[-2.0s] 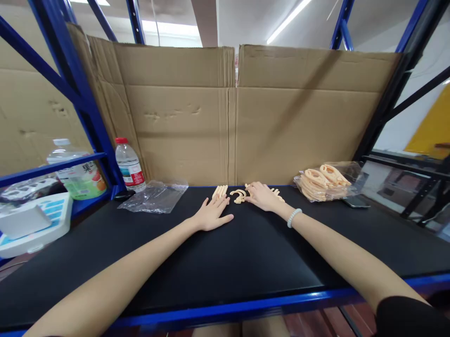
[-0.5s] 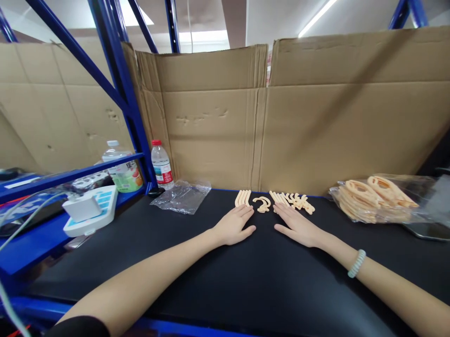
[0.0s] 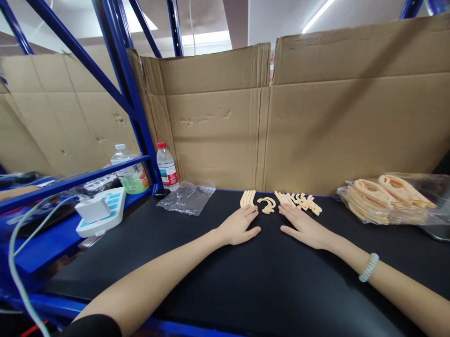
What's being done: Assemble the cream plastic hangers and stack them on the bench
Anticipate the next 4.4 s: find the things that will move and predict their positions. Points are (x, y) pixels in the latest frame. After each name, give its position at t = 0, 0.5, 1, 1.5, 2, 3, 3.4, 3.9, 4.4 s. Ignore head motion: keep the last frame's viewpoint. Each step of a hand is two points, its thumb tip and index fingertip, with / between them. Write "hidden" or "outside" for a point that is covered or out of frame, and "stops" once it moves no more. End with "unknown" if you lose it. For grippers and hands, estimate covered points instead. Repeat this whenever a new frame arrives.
cream plastic hanger arm: (243, 198) (243, 198) (244, 199) (244, 199) (245, 199) (238, 188) (267, 206) (265, 214) (257, 214)
cream plastic hanger hook: (269, 201) (269, 201) (269, 201) (269, 201) (268, 203) (282, 212) (284, 210) stops
left hand: (261, 230)/(261, 214) (259, 228)/(260, 214) (244, 212)/(247, 199) (245, 214)/(248, 200) (244, 214)/(248, 204) (245, 207)/(252, 207) (266, 221)/(271, 225) (261, 224)/(265, 207) (268, 220)/(262, 218)
right hand: (281, 228)/(276, 209) (281, 227)/(278, 208) (281, 226)/(278, 208) (285, 213)/(280, 210) (269, 211)/(265, 205) (281, 216)/(277, 209) (283, 214)/(282, 208) (288, 209)/(282, 209) (286, 214)/(288, 205)

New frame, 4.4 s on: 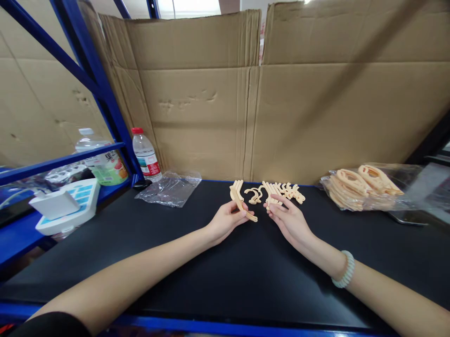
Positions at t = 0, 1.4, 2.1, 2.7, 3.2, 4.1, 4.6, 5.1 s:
cream plastic hanger arm: (240, 206) (241, 214) (240, 214) (239, 210) (237, 205) (235, 196) (236, 198) (236, 204)
cream plastic hanger hook: (271, 201) (264, 210) (263, 212) (265, 209) (265, 203) (252, 194) (255, 197) (250, 205)
cream plastic hanger arm: (266, 188) (266, 188) (266, 188) (266, 188) (266, 188) (276, 190) (270, 186) (267, 191)
left hand: (251, 212)/(246, 210) (251, 219)/(248, 220) (252, 221)/(248, 219) (252, 218)/(247, 216) (251, 208)/(245, 202) (253, 209)/(251, 206) (255, 214)/(252, 211) (257, 219)/(251, 216)
right hand: (269, 206)/(272, 197) (258, 213)/(262, 217) (256, 216)/(263, 219) (255, 215)/(262, 218) (255, 211)/(259, 218) (275, 190)/(269, 191) (276, 199)/(276, 194) (264, 209)/(263, 207)

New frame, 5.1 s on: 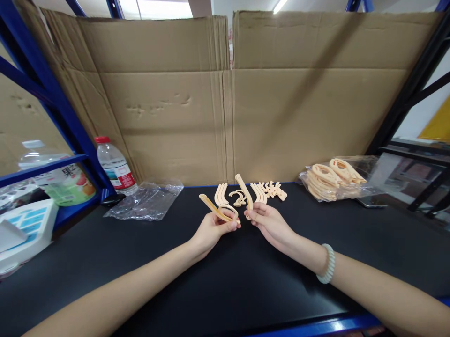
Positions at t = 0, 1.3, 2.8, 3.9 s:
cream plastic hanger arm: (217, 212) (223, 214) (223, 218) (225, 226)
cream plastic hanger hook: (233, 211) (232, 217) (245, 202) (241, 209)
cream plastic hanger arm: (247, 195) (242, 215) (258, 218) (262, 225)
left hand: (241, 224)/(235, 221) (239, 233)/(234, 227) (213, 218)/(210, 215) (209, 227)/(210, 230)
right hand: (247, 213)/(247, 210) (241, 226)/(240, 228) (272, 217)/(273, 217) (276, 225)/(275, 225)

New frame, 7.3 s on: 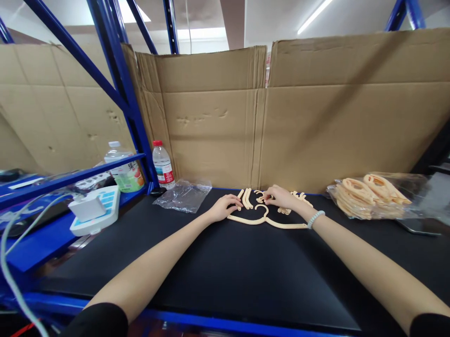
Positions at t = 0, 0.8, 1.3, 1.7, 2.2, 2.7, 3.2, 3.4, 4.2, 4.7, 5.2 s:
cream plastic hanger arm: (240, 196) (251, 199) (259, 218) (256, 212) (249, 215) (250, 215) (251, 217) (251, 217) (253, 218) (250, 215) (249, 209)
cream plastic hanger hook: (262, 197) (291, 205) (280, 210) (283, 203) (279, 204) (277, 206) (279, 206) (279, 206) (279, 210) (275, 210) (269, 205)
left hand: (238, 207)/(243, 208) (253, 203)/(256, 204) (268, 222)/(260, 223) (268, 225)/(255, 210) (266, 221)/(257, 219) (268, 223)/(258, 221) (269, 224)/(260, 223) (269, 224)/(261, 223) (272, 229)/(265, 229) (270, 225)/(260, 214) (270, 222)/(262, 220)
right hand: (266, 201)/(266, 202) (293, 196)/(291, 198) (281, 208)/(277, 210) (278, 216)/(283, 213) (274, 217)/(275, 220) (273, 218)/(272, 222) (272, 217)/(274, 221) (273, 218)/(276, 222) (271, 221)/(278, 225) (270, 222)/(274, 227) (282, 207)/(278, 207)

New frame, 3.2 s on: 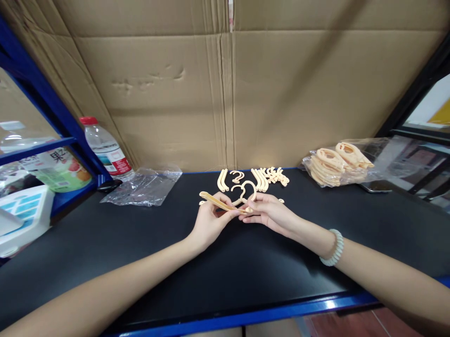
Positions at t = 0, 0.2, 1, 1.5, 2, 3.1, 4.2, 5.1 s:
cream plastic hanger arm: (222, 204) (222, 204) (224, 205) (221, 202) (220, 195) (217, 194) (219, 200) (225, 196)
cream plastic hanger hook: (252, 188) (252, 188) (252, 192) (248, 193) (241, 189) (236, 191) (234, 206) (241, 193)
cream plastic hanger arm: (257, 178) (257, 178) (257, 178) (257, 178) (257, 176) (245, 187) (254, 192) (256, 194)
left hand: (241, 209)/(232, 209) (241, 210)/(233, 210) (245, 215)/(237, 216) (243, 211)/(232, 199) (243, 208)/(235, 206) (242, 207)/(234, 204) (243, 213)/(235, 207) (245, 213)/(236, 207)
right hand: (245, 201)/(247, 205) (245, 203)/(249, 206) (243, 207)/(252, 208) (241, 208)/(247, 212) (257, 188)/(253, 188) (258, 187)/(256, 185) (245, 209)/(243, 197) (247, 211)/(245, 206)

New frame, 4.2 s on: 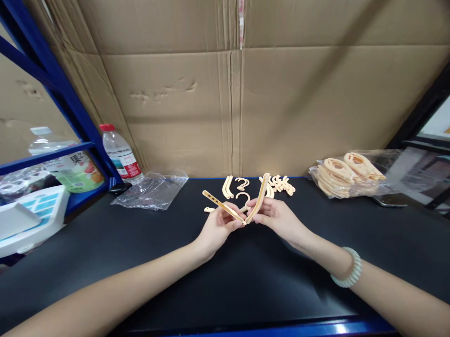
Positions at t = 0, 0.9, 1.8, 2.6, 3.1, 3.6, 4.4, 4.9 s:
cream plastic hanger arm: (224, 207) (230, 203) (226, 203) (218, 193) (228, 218) (232, 217) (235, 214) (234, 215)
cream plastic hanger hook: (238, 213) (246, 201) (245, 198) (244, 177) (250, 199) (249, 199) stops
cream plastic hanger arm: (259, 200) (262, 203) (258, 201) (265, 198) (269, 219) (266, 217) stops
left hand: (248, 222)/(240, 215) (250, 222)/(241, 215) (246, 218)/(239, 214) (218, 190)/(214, 187) (220, 216)/(216, 212) (235, 220)/(238, 213) (232, 218)/(239, 215) (231, 218)/(236, 218)
right hand: (250, 217)/(248, 205) (251, 219)/(250, 215) (245, 220)/(248, 213) (271, 201)/(273, 198) (279, 220)/(280, 215) (267, 219)/(268, 216) stops

